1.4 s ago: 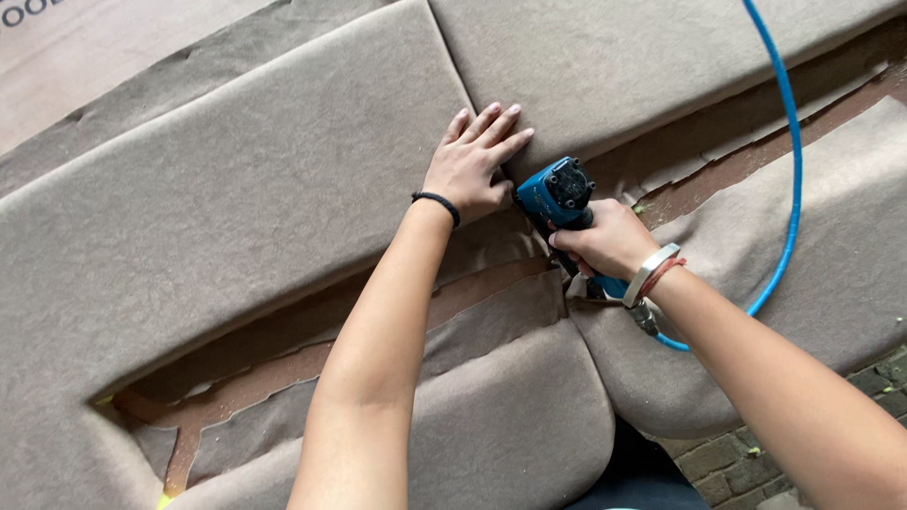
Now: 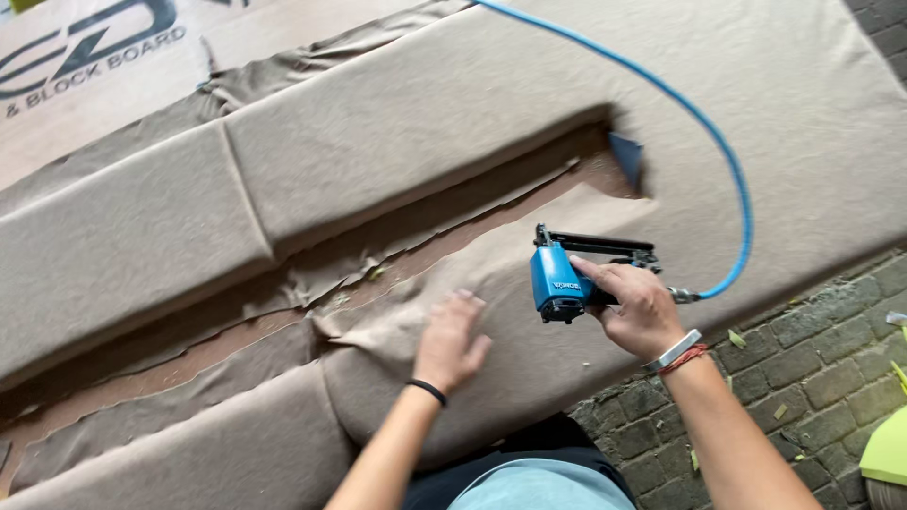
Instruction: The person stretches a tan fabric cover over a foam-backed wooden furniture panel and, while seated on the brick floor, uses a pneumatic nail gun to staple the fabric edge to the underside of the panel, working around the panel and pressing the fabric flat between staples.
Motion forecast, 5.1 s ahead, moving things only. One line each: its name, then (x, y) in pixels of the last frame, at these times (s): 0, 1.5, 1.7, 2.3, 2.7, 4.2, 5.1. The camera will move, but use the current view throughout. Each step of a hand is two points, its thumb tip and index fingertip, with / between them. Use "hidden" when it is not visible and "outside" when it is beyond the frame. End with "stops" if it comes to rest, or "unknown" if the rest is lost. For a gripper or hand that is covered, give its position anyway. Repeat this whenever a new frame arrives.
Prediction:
blue pneumatic staple gun: (584, 275) outside outside outside hidden outside outside
blue air hose: (694, 111) (758, 186) (784, 147) (842, 26) outside outside outside
left hand: (485, 342)/(477, 304) (720, 256)/(718, 240) (736, 220)/(727, 201) outside outside (739, 225)/(674, 246) (697, 305)/(685, 312)
right hand: (589, 308)/(571, 256) outside outside outside unknown

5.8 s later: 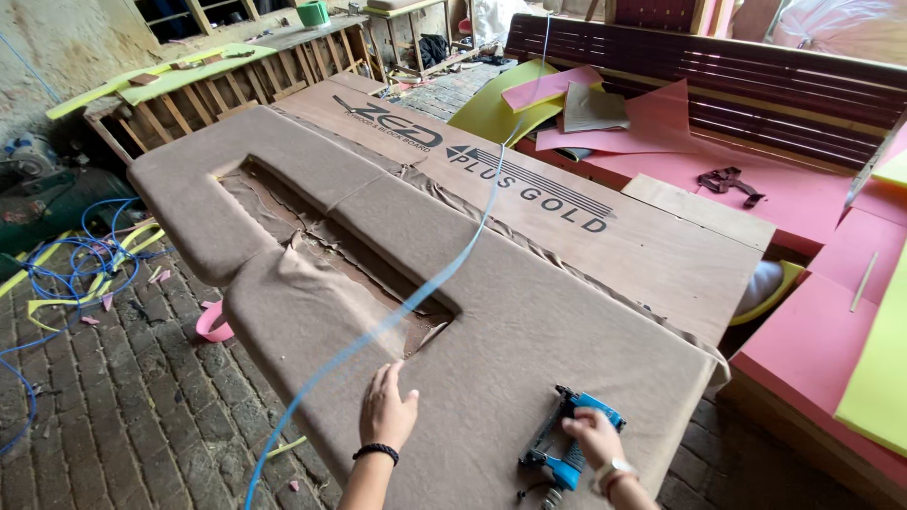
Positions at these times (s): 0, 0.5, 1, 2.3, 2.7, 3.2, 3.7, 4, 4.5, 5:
blue pneumatic staple gun: (571, 442) (570, 431) (563, 407) (529, 498) outside outside outside outside outside outside
blue air hose: (411, 302) (411, 302) (411, 302) outside outside outside outside outside outside outside
tan fabric cover: (404, 312) (404, 312) (404, 312) (404, 312) (404, 312) (490, 455) (510, 396) (487, 362) (490, 337) (484, 335)
left hand: (414, 395)/(399, 368) outside/(474, 501) outside outside outside outside outside outside (545, 508)/(544, 486) outside/(537, 505)
right hand: (566, 421)/(576, 416) (544, 451)/(563, 450) (545, 419)/(568, 425) outside outside outside outside outside outside outside

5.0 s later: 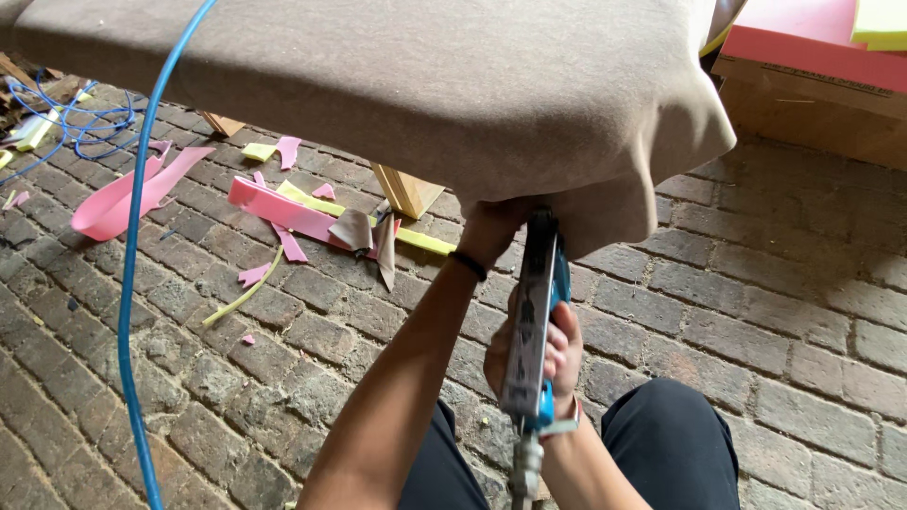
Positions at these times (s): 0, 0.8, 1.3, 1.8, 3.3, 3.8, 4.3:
blue pneumatic staple gun: (539, 319) (527, 349) (504, 294) (522, 323) (483, 314) (481, 278) (475, 294)
blue air hose: (130, 241) (132, 229) (108, 216) (107, 204) (101, 202) (83, 182) (74, 193)
tan fabric cover: (425, 85) (449, 106) (448, 93) (435, 83) (414, 81) (416, 59) (390, 58)
left hand: (539, 201)/(537, 176) (522, 220)/(522, 220) (523, 150)/(529, 146) (531, 171)/(529, 160) (503, 179)/(490, 182) (505, 137)/(495, 139) (445, 171)/(441, 154)
right hand: (561, 300)/(549, 308) (549, 336)/(532, 329) (525, 273)/(503, 268) (547, 308)/(515, 293) (507, 300)/(485, 289) (507, 265)/(477, 246) (502, 277)/(481, 281)

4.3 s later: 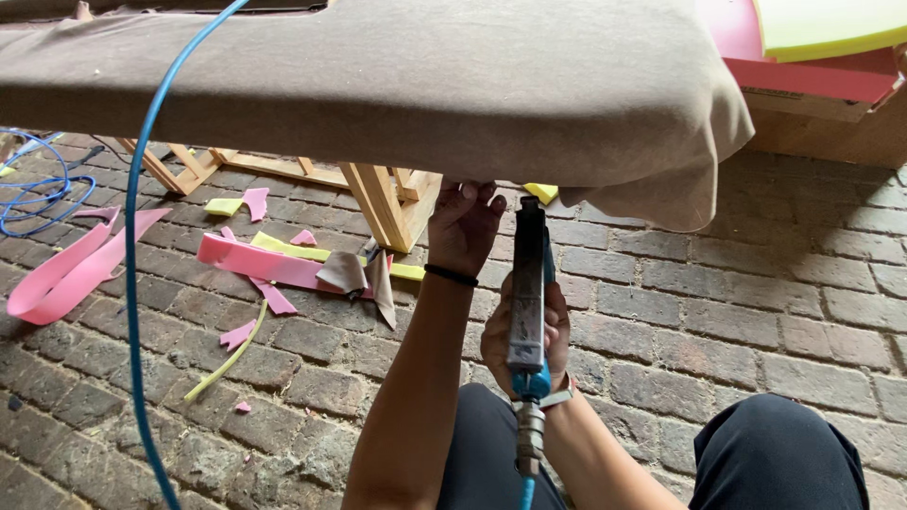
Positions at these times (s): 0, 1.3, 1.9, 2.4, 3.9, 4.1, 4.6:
blue pneumatic staple gun: (530, 297) (463, 260) (533, 336) (717, 330) (560, 187) (550, 195) (588, 237)
blue air hose: (130, 241) (113, 263) (127, 188) (152, 134) (377, 240) (369, 251) (399, 230)
tan fabric cover: (411, 92) (414, 102) (418, 92) (418, 92) (476, 118) (481, 119) (482, 114)
left hand: (474, 190)/(468, 175) (449, 144)/(458, 144) (339, 81)/(350, 65) (692, 152)/(673, 97) (558, 178)/(550, 85) (548, 169)/(551, 74) (542, 138)/(547, 70)
right hand: (553, 277)/(536, 283) (477, 243)/(473, 256) (560, 316)/(550, 346) (744, 339)/(717, 347) (535, 199)/(518, 187) (532, 198)/(523, 206) (602, 212)/(620, 245)

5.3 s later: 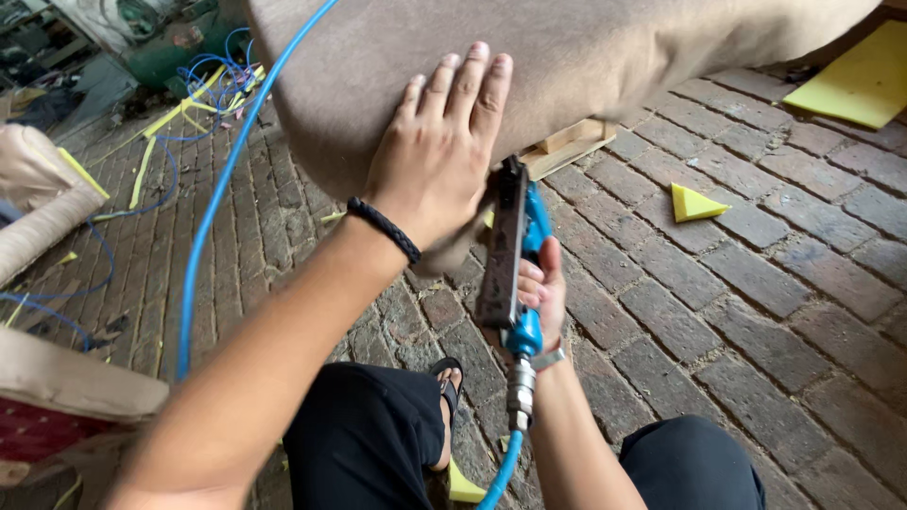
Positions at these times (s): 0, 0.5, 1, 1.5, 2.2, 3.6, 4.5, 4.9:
blue pneumatic staple gun: (514, 255) (534, 305) (527, 320) (515, 337) (446, 290) (430, 294) (521, 348) (497, 331)
blue air hose: (220, 184) (252, 266) (253, 282) (250, 284) (182, 274) (174, 290) (209, 272) (212, 249)
tan fabric cover: (524, 71) (512, 83) (505, 92) (509, 107) (507, 93) (506, 99) (518, 97) (520, 117)
left hand: (480, 143)/(494, 53) (391, 231)/(437, 191) (415, 239)/(457, 209) (440, 264)/(434, 218) (458, 149)/(443, 125) (419, 138)/(446, 136) (454, 220)/(448, 184) (477, 200)/(450, 189)
right hand: (560, 238)/(542, 277) (579, 285)/(563, 330) (569, 294)/(531, 309) (556, 309)/(508, 318) (471, 277)/(445, 263) (455, 289)/(431, 282) (550, 339)/(540, 353) (530, 316)/(531, 356)

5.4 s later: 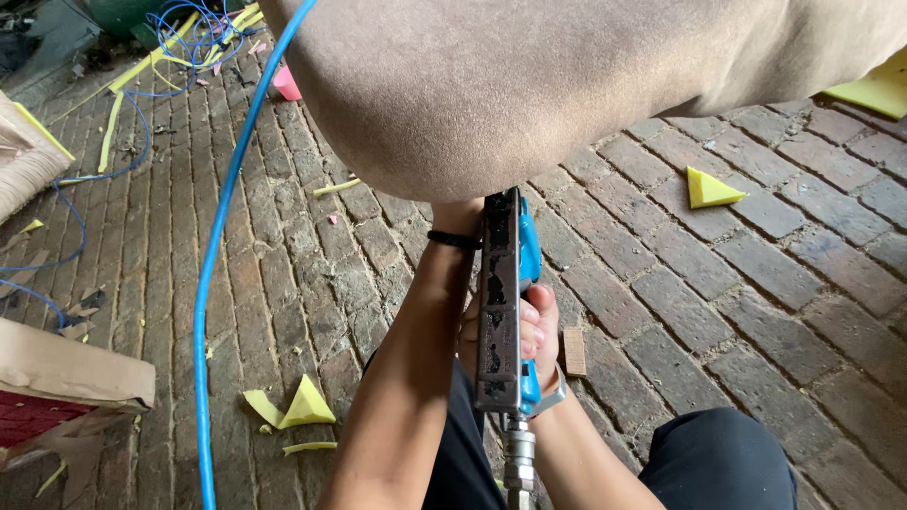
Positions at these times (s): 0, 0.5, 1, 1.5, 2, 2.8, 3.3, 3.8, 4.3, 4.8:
blue pneumatic staple gun: (507, 297) (549, 322) (535, 297) (543, 278) (710, 295) (815, 236) (854, 170) outside (884, 85) outside
blue air hose: (213, 241) (225, 226) (226, 235) (240, 169) (259, 148) outside outside outside outside outside
tan fabric cover: (539, 78) (539, 68) (526, 72) (542, 32) outside outside outside outside outside outside
left hand: (487, 120)/(462, 86) (500, 163)/(501, 137) (481, 125)/(472, 101) (496, 130)/(500, 124) (600, 132)/(594, 89) (577, 65)/outside outside outside outside (782, 62)/outside
right hand: (541, 286)/(533, 309) (585, 313)/(580, 349) (574, 291)/(570, 331) (586, 276)/(577, 314) (719, 296)/(701, 304) (804, 220)/(789, 228) (864, 132)/(833, 130) (898, 64)/(891, 65) (835, 69)/(855, 73) outside

